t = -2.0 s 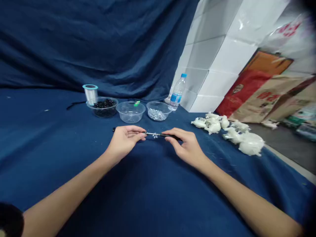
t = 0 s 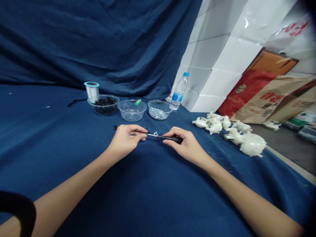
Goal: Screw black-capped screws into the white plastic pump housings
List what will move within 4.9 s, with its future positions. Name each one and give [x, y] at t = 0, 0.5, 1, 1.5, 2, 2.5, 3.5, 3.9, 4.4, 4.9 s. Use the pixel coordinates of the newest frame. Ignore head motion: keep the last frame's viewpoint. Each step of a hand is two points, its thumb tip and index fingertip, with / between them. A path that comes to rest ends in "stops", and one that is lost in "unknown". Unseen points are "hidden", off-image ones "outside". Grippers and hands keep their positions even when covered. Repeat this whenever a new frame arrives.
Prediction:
left hand: [146, 135]/[148, 133] [148, 138]/[148, 137] [148, 139]/[150, 138] [148, 137]/[148, 136] [146, 136]/[147, 135] [150, 136]/[148, 135] [150, 136]/[150, 135] [148, 136]/[148, 135] [148, 139]/[150, 139] [150, 137]/[150, 135]
right hand: [163, 141]/[162, 138] [164, 140]/[161, 144] [163, 142]/[162, 147] [165, 140]/[162, 141] [161, 146]/[158, 140] [168, 141]/[161, 135] [168, 139]/[163, 140] [166, 140]/[165, 137] [163, 140]/[163, 149] [168, 140]/[163, 138]

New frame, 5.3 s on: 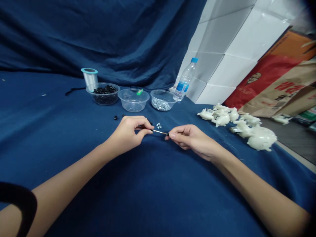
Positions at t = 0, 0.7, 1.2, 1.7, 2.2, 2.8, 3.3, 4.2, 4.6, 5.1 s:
black-handled screwdriver: [169, 135] [170, 134] [172, 128] [171, 134] [172, 133] [174, 133] [173, 132] [182, 126] [177, 128] [175, 127]
left hand: [152, 131]/[155, 131] [152, 131]/[154, 131] [154, 127]/[154, 126] [153, 131]/[154, 132] [153, 129]/[154, 131] [154, 132]/[154, 130] [155, 132]/[154, 131] [139, 109]/[141, 105] [140, 113]/[135, 111] [140, 120]/[141, 118]
right hand: [167, 137]/[166, 139] [168, 132]/[165, 140] [174, 131]/[169, 129] [167, 135]/[167, 135] [172, 133]/[167, 135] [169, 136]/[169, 132] [173, 134]/[168, 135] [178, 120]/[175, 127] [174, 122]/[172, 130] [173, 122]/[172, 131]

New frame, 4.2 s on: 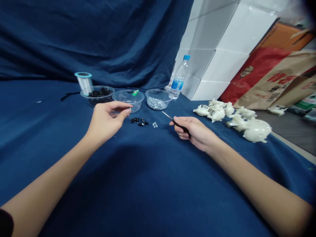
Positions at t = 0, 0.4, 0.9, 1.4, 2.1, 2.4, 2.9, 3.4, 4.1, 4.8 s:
black-handled screwdriver: [176, 124] [172, 127] [170, 125] stops
left hand: [133, 110]/[134, 105] [134, 114]/[129, 112] [135, 120]/[136, 119] [139, 125]/[143, 116] [134, 112]/[137, 114] [143, 116]/[146, 121] [138, 117]/[144, 118] [138, 120]/[147, 121] [141, 117]/[149, 113] [143, 120]/[142, 116]

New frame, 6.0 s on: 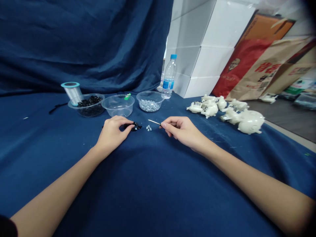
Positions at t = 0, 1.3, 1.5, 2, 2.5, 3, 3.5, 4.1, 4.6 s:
left hand: [134, 125]/[136, 123] [126, 125]/[134, 123] [128, 127]/[134, 126] [127, 126]/[132, 123] stops

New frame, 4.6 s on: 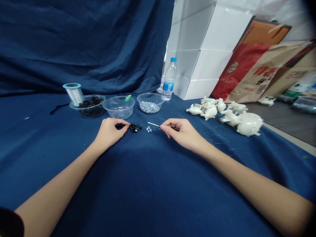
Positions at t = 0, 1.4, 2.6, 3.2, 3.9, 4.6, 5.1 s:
left hand: [128, 126]/[131, 125] [125, 123]/[127, 121] [127, 124]/[130, 122] [128, 124]/[130, 123] [127, 123]/[131, 123] [133, 132]/[138, 125] [134, 130]/[136, 130]

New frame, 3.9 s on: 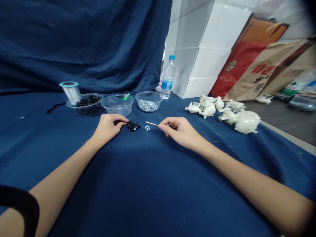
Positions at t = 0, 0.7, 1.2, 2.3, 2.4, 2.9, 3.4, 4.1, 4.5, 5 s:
small black cap: hidden hidden hidden hidden hidden hidden [128, 119] [128, 120] [122, 122] [112, 124]
left hand: [125, 122]/[130, 122] [131, 130]/[137, 124] [132, 129]/[135, 128] [121, 117]/[122, 115] [122, 116]/[122, 115] [125, 115]/[127, 114] [128, 118]/[126, 118] [129, 118]/[127, 119] [131, 119]/[135, 117] [147, 129]/[150, 130]

